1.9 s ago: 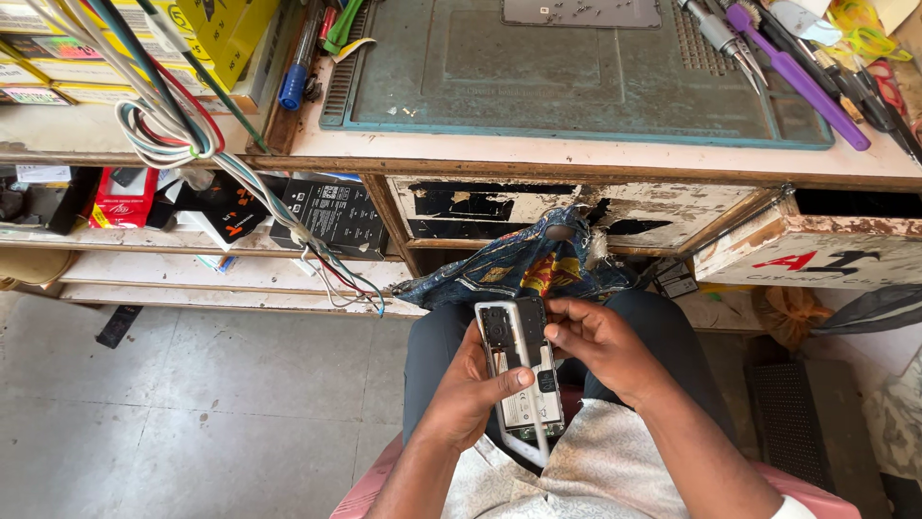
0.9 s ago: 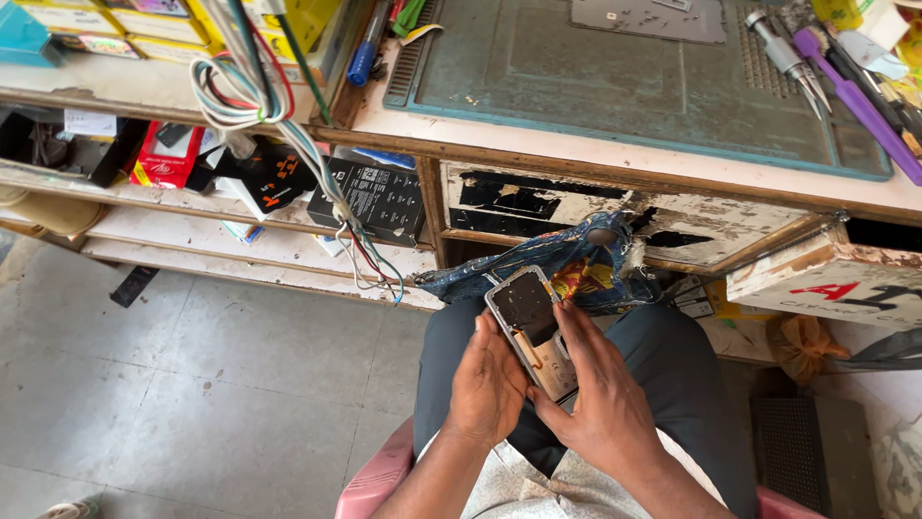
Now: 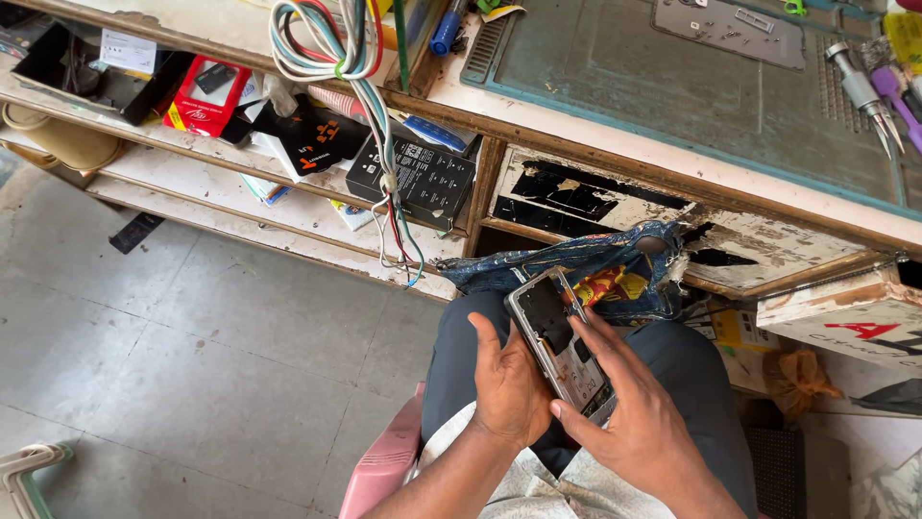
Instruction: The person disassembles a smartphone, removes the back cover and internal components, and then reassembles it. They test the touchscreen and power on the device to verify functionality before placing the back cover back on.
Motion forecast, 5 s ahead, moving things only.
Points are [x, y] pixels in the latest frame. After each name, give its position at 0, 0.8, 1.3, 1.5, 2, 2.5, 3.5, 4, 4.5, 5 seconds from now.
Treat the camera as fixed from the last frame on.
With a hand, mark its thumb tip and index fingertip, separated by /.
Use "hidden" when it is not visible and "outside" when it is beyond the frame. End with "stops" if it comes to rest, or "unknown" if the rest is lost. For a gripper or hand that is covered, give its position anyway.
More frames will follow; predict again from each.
opened smartphone body: [565, 347] [566, 347] [568, 348] [566, 348] [565, 344] [560, 342] [541, 330] [544, 325] [541, 327] [525, 319]
silver phone housing frame: [560, 350] [562, 350] [564, 351] [563, 351] [562, 347] [557, 345] [539, 333] [543, 328] [539, 330] [524, 322]
left hand: [467, 318]/[553, 289] [505, 312]/[566, 298] [485, 312]/[558, 293] [506, 308]/[565, 293] [551, 324]/[550, 290] [527, 310]/[548, 289] [472, 298]/[541, 278] [468, 298]/[541, 277] [493, 294]/[548, 283] [486, 290]/[525, 281]
right hand: [556, 407]/[578, 314] [556, 410]/[581, 309] [559, 405]/[589, 313] [557, 408]/[584, 309] [558, 410]/[581, 312] [550, 412]/[579, 316] [550, 409]/[555, 350] [552, 404]/[547, 361] [552, 408]/[543, 366] [545, 400]/[540, 355]

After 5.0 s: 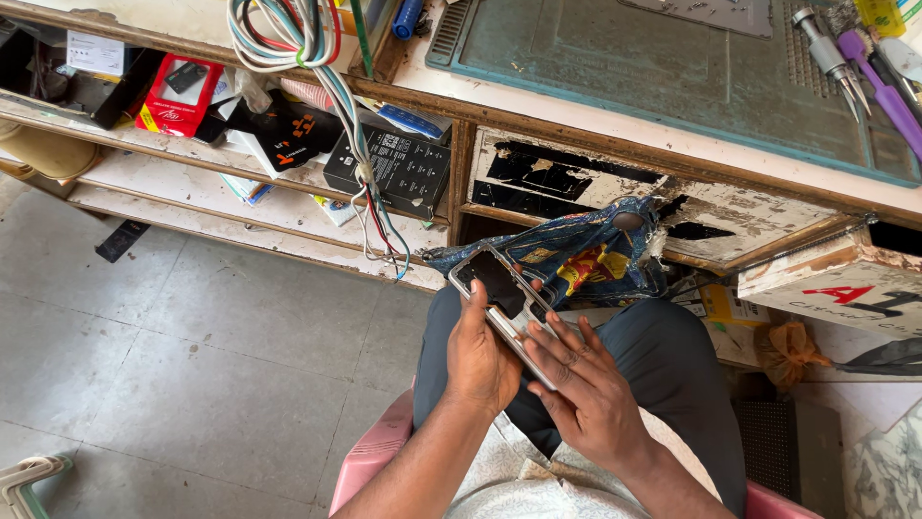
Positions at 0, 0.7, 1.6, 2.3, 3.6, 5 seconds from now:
opened smartphone body: [509, 308] [514, 317] [516, 321] [512, 320] [525, 337] [636, 459]
silver phone housing frame: [507, 311] [514, 320] [516, 322] [512, 322] [525, 340] [635, 460]
left hand: [468, 282]/[508, 271] [460, 282]/[505, 263] [452, 284]/[519, 257] [448, 287]/[507, 256] [475, 288]/[538, 284] [654, 410]/[664, 419]
right hand: [531, 388]/[524, 343] [546, 373]/[564, 330] [526, 396]/[521, 397] [527, 399]/[534, 427] [573, 372]/[577, 407] [673, 407]/[706, 431]

